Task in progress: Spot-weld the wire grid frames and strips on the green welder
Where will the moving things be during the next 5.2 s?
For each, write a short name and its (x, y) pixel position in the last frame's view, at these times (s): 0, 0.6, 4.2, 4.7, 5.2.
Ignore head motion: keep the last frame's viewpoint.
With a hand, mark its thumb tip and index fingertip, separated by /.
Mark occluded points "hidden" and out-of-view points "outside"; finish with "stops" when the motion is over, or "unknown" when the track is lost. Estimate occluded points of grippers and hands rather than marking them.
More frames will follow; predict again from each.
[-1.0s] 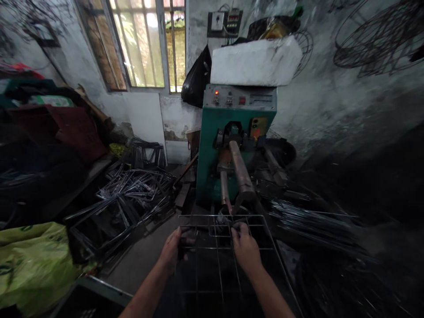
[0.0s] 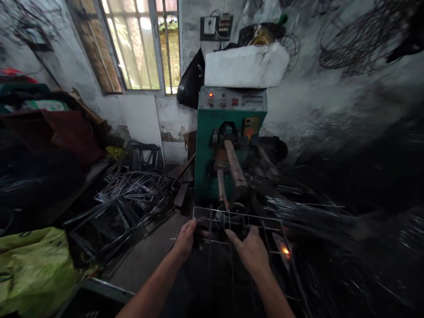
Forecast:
left hand: (198, 217)/(203, 223) (204, 215)/(209, 222) (198, 236)/(207, 247) (197, 235)/(207, 245) (199, 229)/(211, 245)
right hand: (230, 227)/(243, 226) (233, 229)/(241, 233) (242, 224)/(236, 223) (241, 226)/(235, 223) (241, 221)/(235, 217)

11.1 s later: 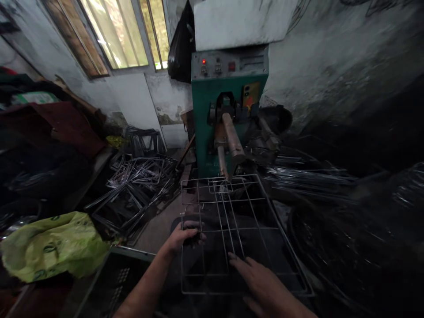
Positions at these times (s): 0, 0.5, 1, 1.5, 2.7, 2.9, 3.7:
rectangular wire grid frame: (233, 229) (235, 229) (237, 223) (238, 216) (234, 202) (229, 193) (219, 182)
left hand: (196, 231)/(202, 225) (199, 230)/(204, 225) (203, 223)/(209, 218) (205, 215)/(210, 211) (203, 207)/(207, 203) (202, 200)/(206, 196) (199, 189)/(201, 184)
right hand: (255, 300)/(229, 263) (257, 302)/(229, 263) (256, 290)/(232, 253) (254, 278)/(233, 242) (261, 248)/(249, 233) (257, 233)/(252, 228) (248, 212)/(251, 209)

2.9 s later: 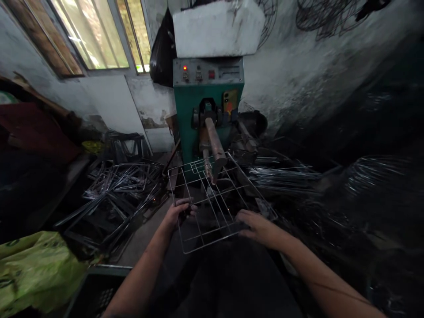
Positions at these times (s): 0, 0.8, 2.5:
rectangular wire grid frame: (215, 196) (205, 186) (195, 166)
left hand: (189, 205)/(192, 200) (185, 194)/(188, 189) (180, 175)/(181, 171)
right hand: (242, 232)/(237, 228) (233, 213)/(235, 210) (218, 182)/(215, 178)

